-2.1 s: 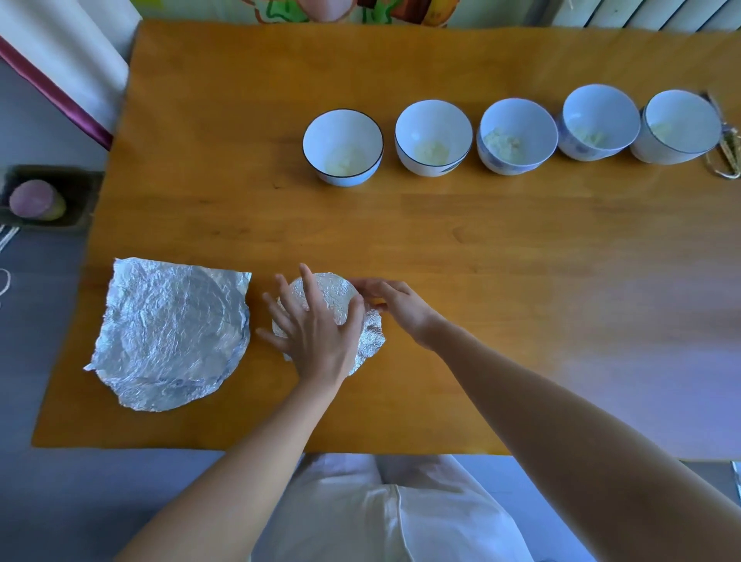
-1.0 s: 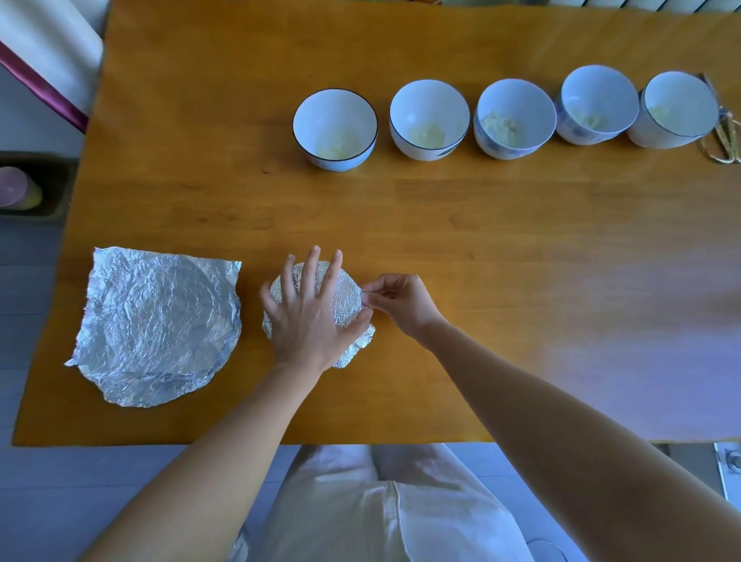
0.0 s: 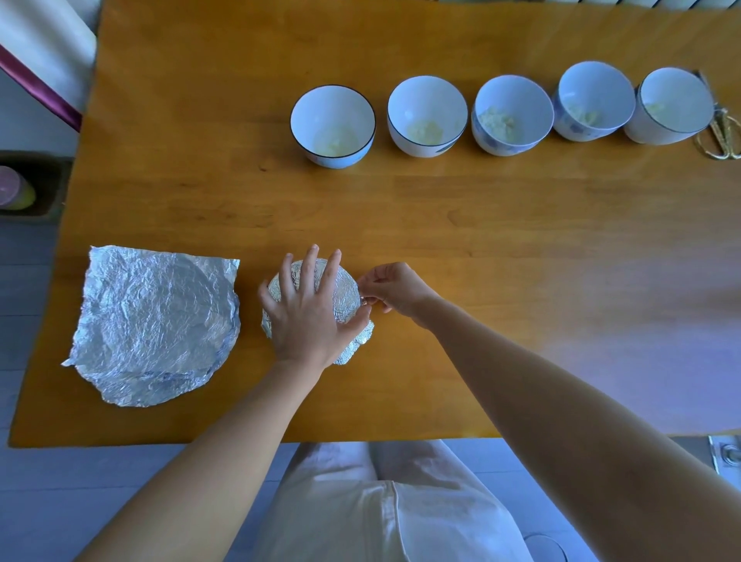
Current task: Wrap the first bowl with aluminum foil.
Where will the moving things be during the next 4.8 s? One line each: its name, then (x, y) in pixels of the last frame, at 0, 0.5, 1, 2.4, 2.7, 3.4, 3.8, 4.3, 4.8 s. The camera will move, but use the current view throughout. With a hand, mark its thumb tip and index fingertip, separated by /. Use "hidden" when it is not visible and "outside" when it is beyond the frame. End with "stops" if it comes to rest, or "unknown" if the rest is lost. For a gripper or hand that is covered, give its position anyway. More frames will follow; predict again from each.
left hand: (367, 300)/(332, 252) (370, 292)/(324, 250) (372, 309)/(294, 271) (370, 311)/(338, 262) (369, 310)/(338, 262) (369, 309)/(336, 261) (369, 308)/(335, 260) (370, 307)/(332, 259) (369, 302)/(329, 260)
right hand: (361, 289)/(357, 292) (356, 282)/(354, 295) (350, 270)/(347, 273) (379, 301)/(359, 287) (368, 297)/(365, 293) (364, 294)/(362, 289) (363, 294)/(359, 289) (356, 280)/(357, 290) (368, 292)/(354, 291)

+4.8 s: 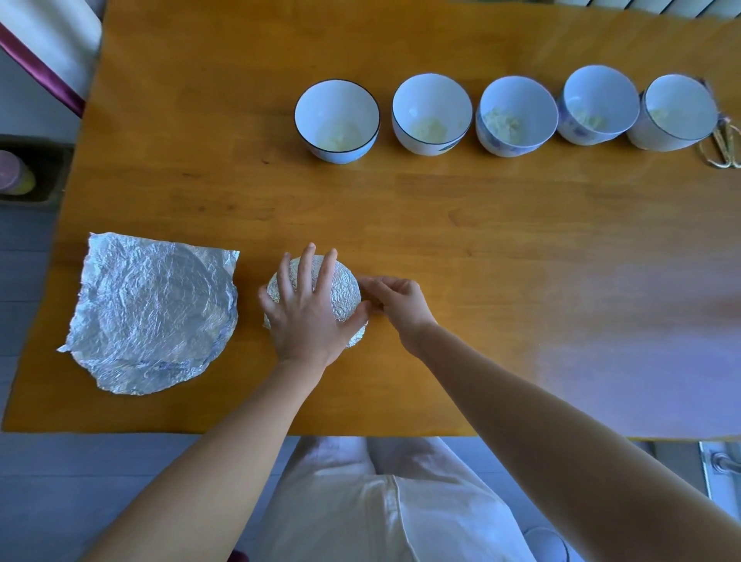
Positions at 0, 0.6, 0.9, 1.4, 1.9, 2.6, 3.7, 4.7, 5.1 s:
foil-covered bowl: (314, 299) (313, 298) (313, 299) (310, 299) (311, 299) (309, 300) (307, 299) (318, 295) (332, 296)
left hand: (367, 298)/(329, 255) (348, 293)/(298, 261) (373, 310)/(335, 251) (362, 307)/(343, 259) (362, 307)/(345, 259) (358, 291)/(343, 259) (361, 293)/(326, 247) (364, 340)/(281, 278) (373, 310)/(326, 247)
right hand: (367, 288)/(353, 287) (354, 281)/(338, 275) (353, 280)/(338, 273) (366, 295)/(343, 276) (359, 289)/(356, 288) (359, 288)/(357, 287) (345, 279)/(344, 286) (349, 263)/(350, 266) (348, 256)/(349, 259)

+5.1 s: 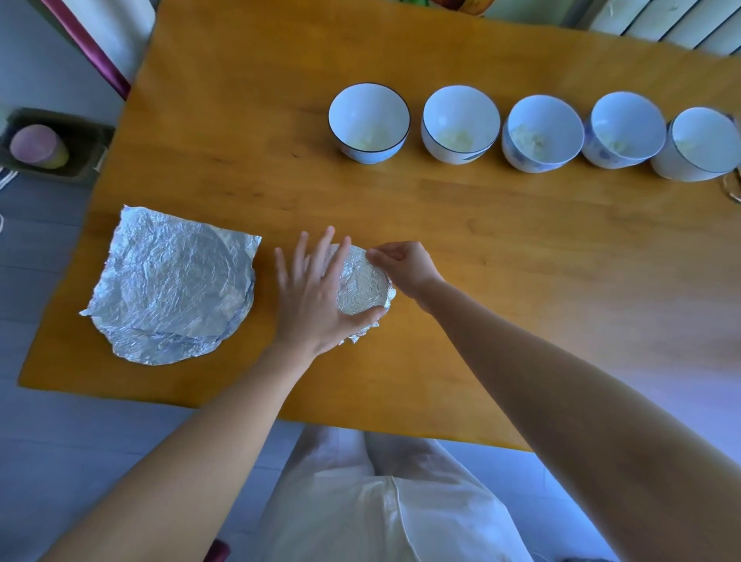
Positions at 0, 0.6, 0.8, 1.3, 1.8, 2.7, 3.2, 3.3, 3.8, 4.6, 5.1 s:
foil-covered bowl: (346, 289) (345, 287) (343, 288) (341, 287) (341, 288) (338, 287) (338, 287) (337, 286) (335, 285) (352, 301) (353, 302)
left hand: (386, 305)/(346, 241) (395, 307)/(356, 237) (399, 302)/(379, 243) (392, 297)/(375, 248) (392, 295)/(372, 247) (391, 293)/(370, 246) (394, 293)/(369, 246) (396, 294)/(369, 245) (394, 293)/(356, 237) (403, 305)/(360, 245) (403, 312)/(365, 251)
right hand: (366, 252)/(366, 256) (394, 275)/(382, 262) (389, 276)/(378, 264) (383, 268)/(381, 271) (389, 275)/(380, 268) (388, 284)/(384, 274) (390, 286)/(384, 285) (395, 282)/(383, 285) (384, 280)/(387, 294) (375, 256)/(370, 258) (384, 273)/(378, 268)

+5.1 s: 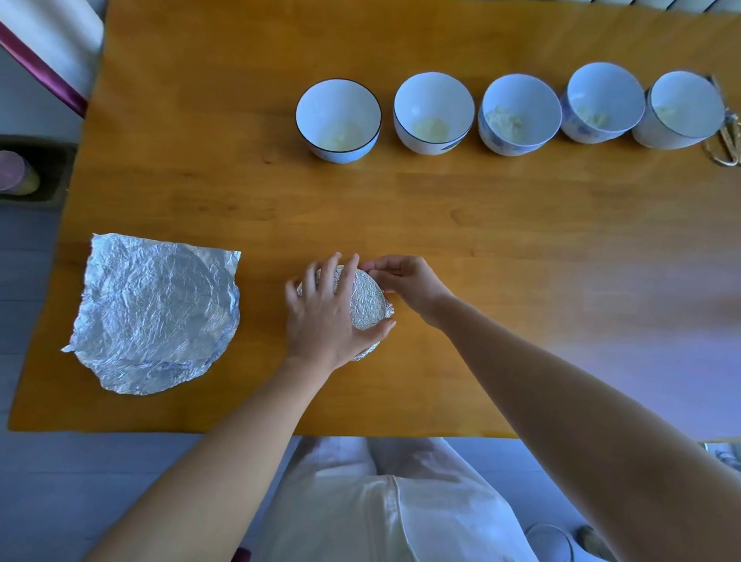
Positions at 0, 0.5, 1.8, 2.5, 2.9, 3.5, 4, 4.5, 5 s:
left hand: (393, 315)/(349, 256) (393, 315)/(362, 260) (394, 310)/(355, 259) (383, 322)/(358, 265) (381, 321)/(358, 265) (384, 320)/(366, 277) (381, 316)/(364, 274) (390, 308)/(361, 268) (390, 321)/(360, 267)
right hand: (370, 276)/(363, 271) (380, 279)/(370, 277) (375, 293)/(375, 294) (388, 301)/(379, 291) (382, 293)/(379, 293) (381, 284)/(376, 295) (369, 286)/(379, 297) (394, 304)/(381, 292) (387, 295)/(374, 281)

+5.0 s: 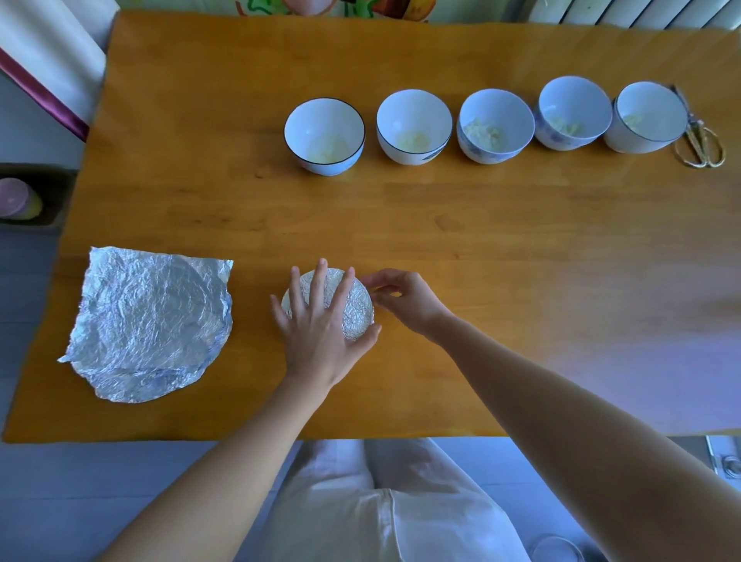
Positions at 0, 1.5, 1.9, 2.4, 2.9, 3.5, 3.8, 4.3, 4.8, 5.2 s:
left hand: (378, 321)/(348, 271) (375, 319)/(345, 271) (378, 317)/(343, 270) (384, 296)/(324, 256) (367, 313)/(332, 264) (368, 313)/(331, 264) (356, 307)/(316, 259) (270, 318)/(281, 308) (273, 315)/(272, 301) (274, 306)/(293, 305)
right hand: (374, 298)/(362, 285) (371, 292)/(367, 305) (362, 294)/(364, 302) (375, 281)/(368, 274) (362, 291)/(358, 281) (362, 281)/(357, 282) (359, 275)/(361, 264) (358, 285)/(351, 274) (382, 276)/(382, 268) (377, 280)/(373, 290)

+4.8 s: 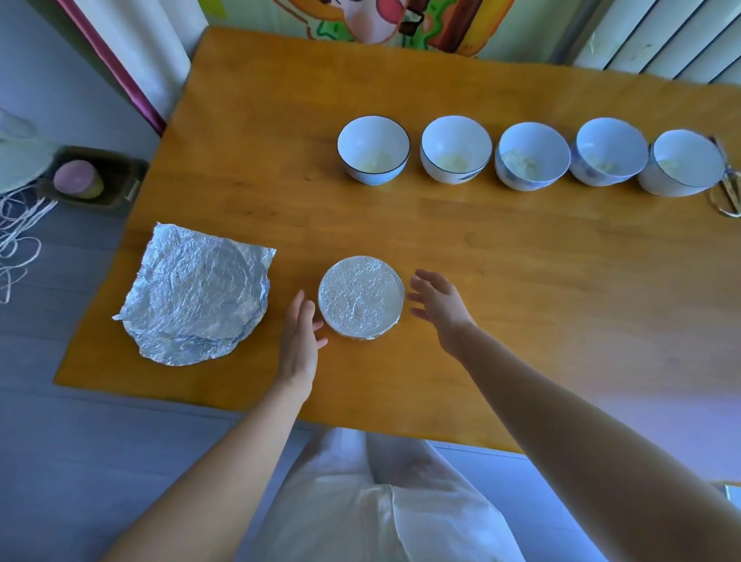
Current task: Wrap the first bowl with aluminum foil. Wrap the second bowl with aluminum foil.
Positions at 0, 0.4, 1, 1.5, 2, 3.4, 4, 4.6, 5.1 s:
foil-covered bowl: (361, 298) (361, 297) (313, 216) (276, 142) (280, 132) stops
white bowl with dark rim: (373, 148) (373, 148) (373, 148) (373, 148) (373, 145) (401, 264) stops
square aluminum foil sheet: (199, 287) (199, 287) (199, 287) (199, 287) (199, 287) (199, 287) (192, 279) (217, 276) (215, 242)
left hand: (307, 301)/(306, 290) (309, 293)/(325, 296) (273, 193)/(287, 207) (238, 117)/(256, 137) (248, 162)/(252, 169) (307, 279)/(320, 278) (153, 325)/(138, 319) (157, 302)/(149, 310) (159, 273)/(162, 278)
right hand: (410, 279)/(411, 274) (406, 283)/(400, 292) (355, 204)/(354, 225) (311, 167)/(301, 159) (370, 164)/(376, 183) (396, 333)/(380, 343) (240, 309)/(259, 312) (269, 323)/(263, 317) (274, 269)/(276, 277)

